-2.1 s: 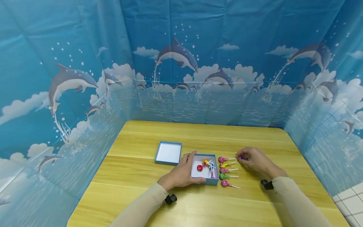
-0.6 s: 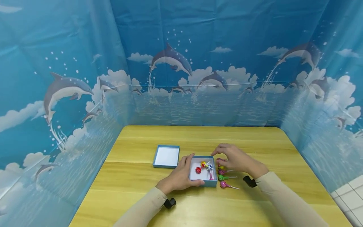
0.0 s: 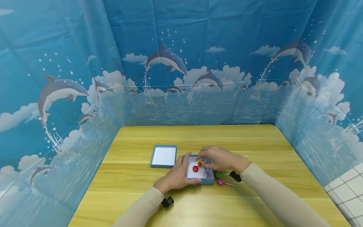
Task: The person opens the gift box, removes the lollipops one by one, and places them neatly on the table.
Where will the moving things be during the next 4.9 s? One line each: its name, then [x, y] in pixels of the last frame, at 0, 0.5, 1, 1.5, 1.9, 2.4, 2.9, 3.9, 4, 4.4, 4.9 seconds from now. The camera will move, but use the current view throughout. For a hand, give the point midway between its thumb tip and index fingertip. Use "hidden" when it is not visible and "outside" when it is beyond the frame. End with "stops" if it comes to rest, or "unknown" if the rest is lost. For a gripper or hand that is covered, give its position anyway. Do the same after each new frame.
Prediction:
red lollipop: [195, 169] [195, 169] [194, 170] [195, 170] [194, 167] [195, 163] [200, 159] [218, 153] [220, 153] [227, 155] [233, 157]
right hand: [205, 164] [200, 170] [200, 171] [199, 172] [199, 168] [201, 163] [205, 159] [223, 154] [225, 154] [232, 155] [238, 157]

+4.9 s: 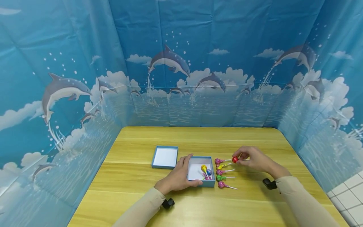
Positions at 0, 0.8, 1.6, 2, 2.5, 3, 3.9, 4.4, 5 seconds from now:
yellow lollipop: [204, 168] [204, 168] [204, 168] [204, 168] [204, 168] [204, 168] [204, 168] [204, 168] [197, 172]
right hand: [240, 160] [243, 165] [242, 166] [243, 165] [239, 162] [230, 161] [210, 167] [205, 170] [201, 175]

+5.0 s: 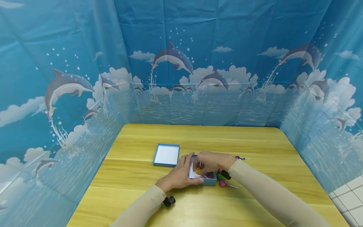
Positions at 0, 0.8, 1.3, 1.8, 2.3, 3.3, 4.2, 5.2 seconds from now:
yellow lollipop: [199, 170] [198, 167] [197, 166] [201, 163] [209, 156] [224, 157] [239, 164] [241, 170]
right hand: [202, 174] [202, 169] [202, 168] [206, 165] [213, 158] [228, 159] [242, 165] [245, 171]

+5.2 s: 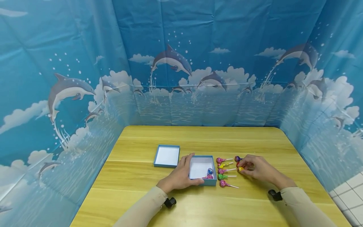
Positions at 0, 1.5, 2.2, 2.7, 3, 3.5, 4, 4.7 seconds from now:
pink lollipop: [209, 177] [209, 177] [209, 177] [209, 177] [209, 177] [209, 177] [209, 177] [203, 170]
right hand: [245, 170] [239, 165] [225, 164] [217, 164] [213, 165] [209, 170] [209, 174] [206, 172]

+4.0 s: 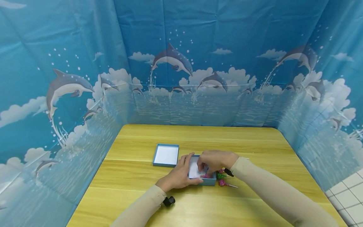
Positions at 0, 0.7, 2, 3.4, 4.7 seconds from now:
pink lollipop: [207, 175] [203, 171] [202, 168] [220, 162] [240, 169]
right hand: [209, 175] [206, 173] [206, 169] [224, 163] [244, 169]

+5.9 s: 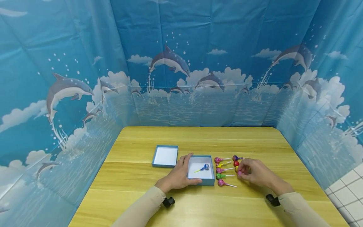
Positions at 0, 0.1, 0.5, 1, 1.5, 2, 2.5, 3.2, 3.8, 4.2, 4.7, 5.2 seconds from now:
right hand: [243, 174] [244, 174] [243, 175] [242, 174] [233, 168] [220, 165] [211, 165] [208, 169] [204, 171] [204, 172] [205, 170] [205, 167]

